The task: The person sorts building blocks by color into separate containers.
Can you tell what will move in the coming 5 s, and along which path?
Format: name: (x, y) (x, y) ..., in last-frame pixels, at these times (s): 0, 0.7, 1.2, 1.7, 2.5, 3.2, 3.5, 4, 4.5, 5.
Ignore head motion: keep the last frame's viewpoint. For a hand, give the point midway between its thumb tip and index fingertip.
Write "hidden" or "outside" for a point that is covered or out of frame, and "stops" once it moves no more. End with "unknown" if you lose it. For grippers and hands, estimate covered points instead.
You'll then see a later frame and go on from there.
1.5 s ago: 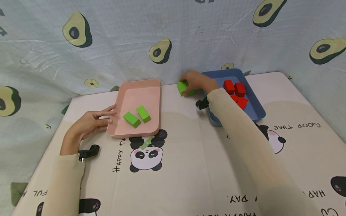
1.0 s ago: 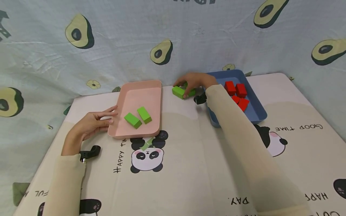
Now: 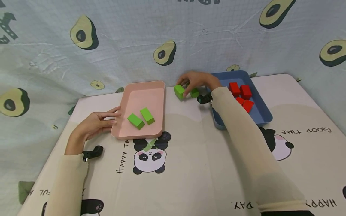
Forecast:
green block: (180, 92) (176, 87) (174, 90) (180, 94) (177, 98) (175, 101) (174, 101) (171, 102) (169, 102) (165, 101)
right hand: (178, 91) (174, 87) (172, 89) (177, 94) (175, 99) (172, 101) (172, 101) (168, 103) (166, 102) (162, 102)

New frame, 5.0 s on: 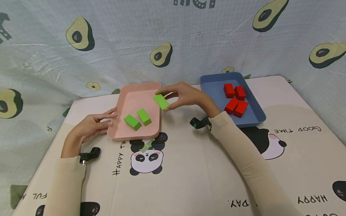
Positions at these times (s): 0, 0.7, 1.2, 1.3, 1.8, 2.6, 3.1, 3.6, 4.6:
green block: (162, 102) (156, 102) (154, 101) (153, 101) (149, 102) (145, 104) stops
right hand: (158, 103) (152, 103) (150, 103) (149, 103) (145, 103) (140, 105) stops

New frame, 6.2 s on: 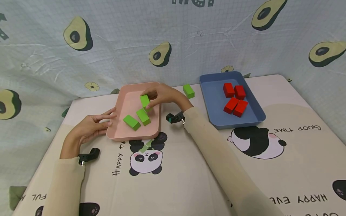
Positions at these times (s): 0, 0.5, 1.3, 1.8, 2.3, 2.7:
green block: (145, 102) (140, 100) (137, 101) (134, 102) stops
right hand: (141, 103) (137, 100) (132, 102) (130, 102) (133, 100) (155, 100)

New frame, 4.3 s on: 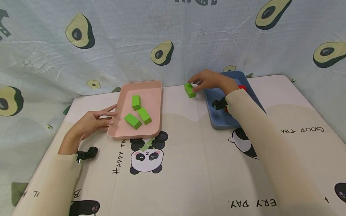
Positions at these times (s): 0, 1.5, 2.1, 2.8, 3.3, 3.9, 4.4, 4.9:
green block: (190, 91) (189, 91) (180, 89) (171, 95) (169, 98) (166, 100) stops
right hand: (189, 88) (185, 91) (175, 92) (167, 97) (165, 100) (162, 102) stops

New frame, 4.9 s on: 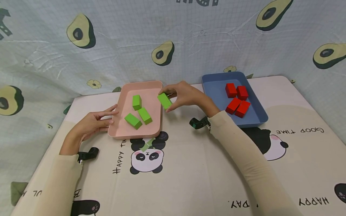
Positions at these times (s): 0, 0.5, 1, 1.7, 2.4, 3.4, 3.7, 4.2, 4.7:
green block: (165, 101) (163, 103) (160, 102) (157, 102) (155, 103) (153, 103) (153, 103) (153, 104) (151, 99)
right hand: (161, 104) (160, 106) (157, 106) (154, 105) (151, 106) (149, 105) (149, 105) (149, 106) (148, 100)

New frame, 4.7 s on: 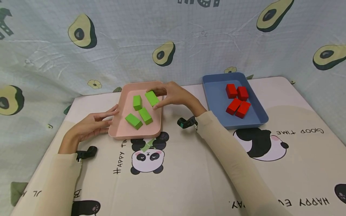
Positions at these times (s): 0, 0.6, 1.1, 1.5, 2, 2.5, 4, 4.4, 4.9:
green block: (152, 99) (149, 97) (150, 98) (149, 99) (147, 99) (148, 98) (146, 100) stops
right hand: (148, 100) (144, 98) (144, 99) (144, 100) (142, 101) (143, 100) (140, 101) stops

